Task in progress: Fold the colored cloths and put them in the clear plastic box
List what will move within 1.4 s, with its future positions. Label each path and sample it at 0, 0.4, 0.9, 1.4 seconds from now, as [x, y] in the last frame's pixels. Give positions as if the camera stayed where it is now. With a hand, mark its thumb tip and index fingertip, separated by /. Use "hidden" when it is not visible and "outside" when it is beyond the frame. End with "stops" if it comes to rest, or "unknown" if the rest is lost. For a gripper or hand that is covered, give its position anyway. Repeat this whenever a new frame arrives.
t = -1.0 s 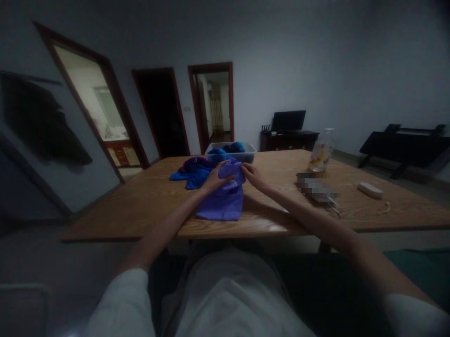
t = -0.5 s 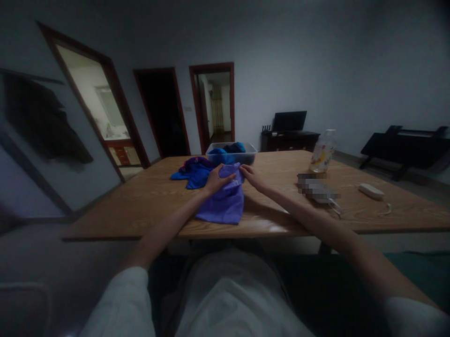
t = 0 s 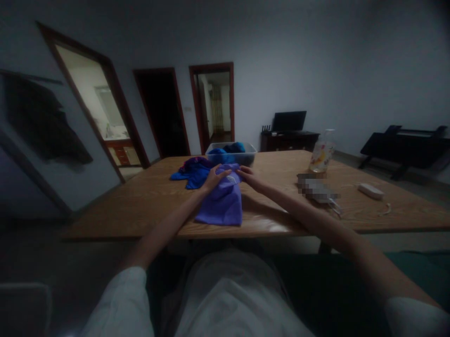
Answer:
light purple cloth: [223, 198] [225, 200] [236, 203] [240, 198]
left hand: [231, 171]/[226, 167] [233, 172]/[233, 161] [240, 185]/[240, 169] [229, 180]/[227, 165]

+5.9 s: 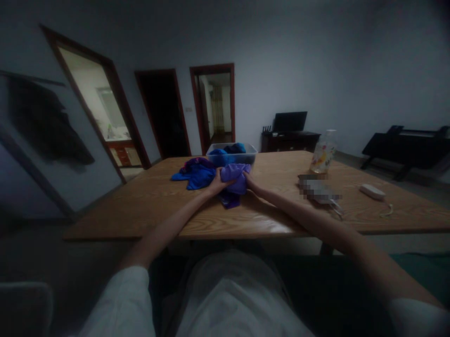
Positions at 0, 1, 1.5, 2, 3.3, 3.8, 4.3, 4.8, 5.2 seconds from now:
light purple cloth: [235, 179] [241, 141] [242, 151] stops
dark purple cloth: [229, 199] [228, 197] [224, 193] [235, 181] [233, 184] [236, 186] stops
left hand: [234, 182]/[224, 169] [239, 189]/[239, 190] [220, 181]/[213, 183] [229, 179]/[226, 184] [229, 174]/[229, 175] [231, 176]/[230, 178] [232, 177]/[231, 176] stops

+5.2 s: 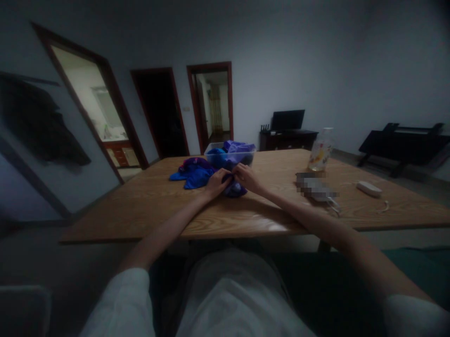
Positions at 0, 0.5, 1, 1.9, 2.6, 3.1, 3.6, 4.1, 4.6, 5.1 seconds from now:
left hand: [231, 177]/[232, 175] [230, 175]/[232, 173] [228, 172]/[229, 172] [224, 170]/[225, 168] [229, 179]/[230, 176] [233, 178]/[231, 178] stops
right hand: [236, 176]/[234, 175] [234, 182]/[232, 175] [229, 185]/[230, 175] [240, 180]/[235, 176] [234, 180]/[232, 177] stops

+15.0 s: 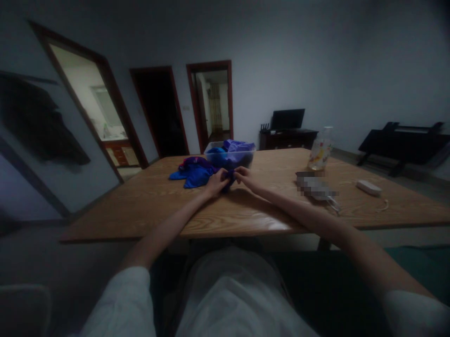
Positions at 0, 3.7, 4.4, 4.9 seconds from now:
right hand: [233, 173]/[235, 174] [224, 165]/[227, 169] [231, 181]/[227, 176] [231, 179]/[231, 180]

